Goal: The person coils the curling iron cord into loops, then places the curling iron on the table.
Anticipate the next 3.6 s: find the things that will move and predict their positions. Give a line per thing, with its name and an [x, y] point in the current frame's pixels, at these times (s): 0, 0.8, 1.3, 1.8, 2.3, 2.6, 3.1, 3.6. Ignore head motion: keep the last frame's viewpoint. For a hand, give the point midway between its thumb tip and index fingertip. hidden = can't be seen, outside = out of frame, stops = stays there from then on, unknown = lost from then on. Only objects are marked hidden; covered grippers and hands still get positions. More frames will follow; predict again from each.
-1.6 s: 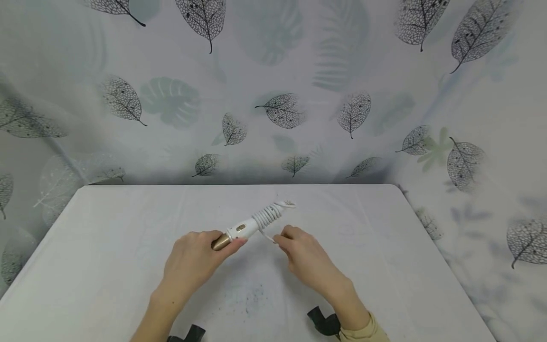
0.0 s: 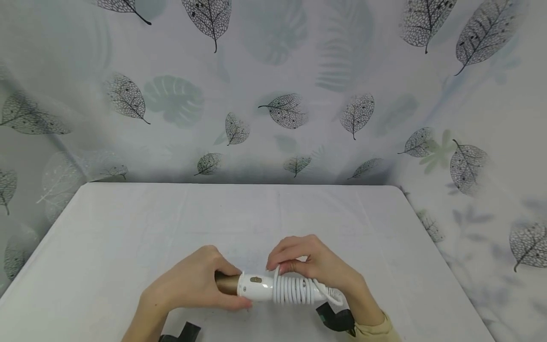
white and gold curling iron with cord: [270, 289] [267, 258] [267, 243] [264, 244] [264, 254] [264, 257] [264, 262] [265, 262]
left hand: [247, 303] [251, 274] [252, 261] [248, 263] [243, 273] stops
right hand: [277, 271] [276, 247] [282, 244] [279, 254] [285, 269] [288, 274] [285, 285] [283, 285]

